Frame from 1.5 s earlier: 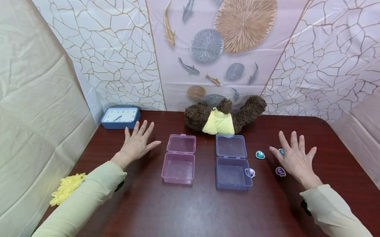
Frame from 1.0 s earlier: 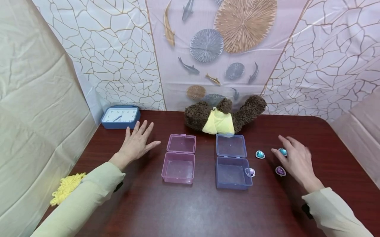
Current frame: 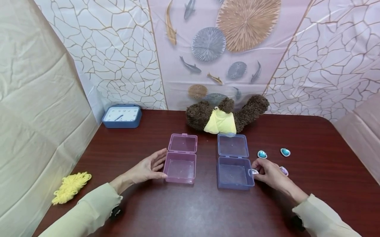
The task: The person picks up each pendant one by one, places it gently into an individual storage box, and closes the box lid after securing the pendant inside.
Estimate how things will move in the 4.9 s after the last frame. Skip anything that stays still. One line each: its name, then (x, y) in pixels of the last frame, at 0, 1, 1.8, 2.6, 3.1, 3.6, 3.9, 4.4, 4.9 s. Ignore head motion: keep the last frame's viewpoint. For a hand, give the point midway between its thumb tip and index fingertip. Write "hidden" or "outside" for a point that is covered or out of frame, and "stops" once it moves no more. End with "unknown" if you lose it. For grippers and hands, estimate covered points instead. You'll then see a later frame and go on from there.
purple gem pendant: (254, 172) (210, 155) (171, 170) (171, 177) stops
right hand: (255, 171) (213, 153) (176, 167) (178, 172) (177, 173) (178, 163) (223, 145) (285, 167) (282, 162)

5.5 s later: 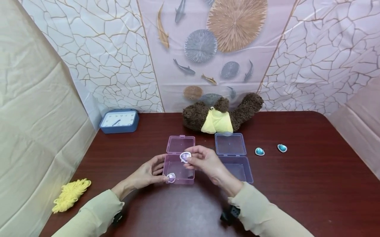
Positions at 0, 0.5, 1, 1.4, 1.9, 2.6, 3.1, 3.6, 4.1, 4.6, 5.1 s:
purple gem pendant: (185, 157) (173, 162) (172, 163) (170, 164) (170, 168) stops
left hand: (173, 166) (173, 166) (173, 166) (174, 166) (173, 167) (174, 166) (173, 167) (167, 159) (217, 173) (223, 169) (225, 168)
right hand: (191, 155) (179, 161) (178, 162) (175, 162) (174, 164) (176, 164) (178, 164) (195, 152) (261, 142) (263, 148) (261, 151)

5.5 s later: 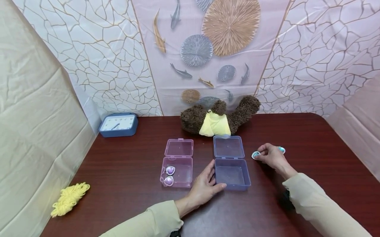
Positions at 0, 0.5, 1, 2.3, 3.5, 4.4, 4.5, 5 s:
teal gem pendant: (256, 155) (250, 151) (228, 166) (221, 181) stops
teal gem pendant: (281, 150) (281, 150) (281, 150) (281, 150) hidden (279, 150) (279, 151) (274, 149)
right hand: (259, 155) (252, 148) (232, 164) (225, 178) (261, 145) (282, 148) (281, 149) (274, 146)

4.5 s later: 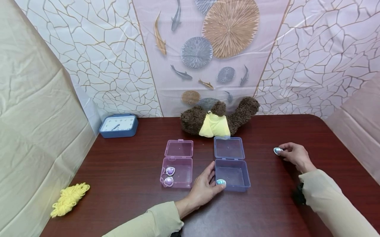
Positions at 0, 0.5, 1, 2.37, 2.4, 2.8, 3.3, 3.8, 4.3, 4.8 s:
teal gem pendant: (278, 151) (273, 149) (241, 153) (220, 171) stops
right hand: (280, 150) (273, 146) (245, 152) (225, 170) (225, 171) (225, 170) (225, 171) (227, 170) (240, 155) (246, 151)

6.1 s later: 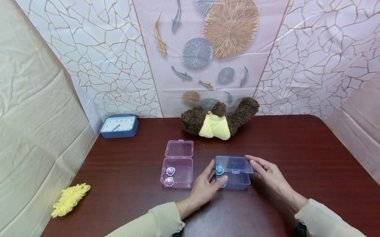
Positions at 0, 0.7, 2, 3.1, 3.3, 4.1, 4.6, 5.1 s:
translucent blue storage box: (233, 172) (232, 169) (232, 160) stops
purple gem pendant: (169, 181) (169, 181) (168, 181) (169, 181) (169, 180) (169, 180) (170, 178) (171, 174)
teal gem pendant: (222, 181) (222, 179) (222, 168) stops
teal gem pendant: (220, 170) (220, 166) hidden (220, 158) stops
left hand: (223, 167) (222, 165) (174, 155) (172, 169) (173, 169) (173, 169) (173, 167) (175, 163)
right hand: (250, 158) (248, 163) (223, 150) (198, 146) (197, 146) (195, 144) (196, 149) (198, 151)

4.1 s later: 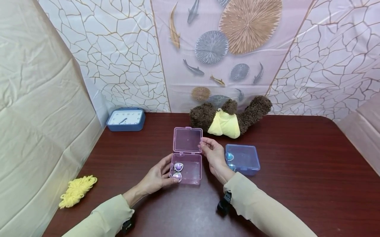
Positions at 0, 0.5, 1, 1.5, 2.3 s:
purple gem pendant: (177, 177) (178, 175) (179, 171) (180, 168) (181, 166)
purple gem pendant: (179, 167) (179, 165) (180, 161) (182, 158) (182, 156)
left hand: (181, 166) (182, 164) (183, 160) (182, 153) (183, 153)
right hand: (204, 142) (205, 147) (207, 149) stops

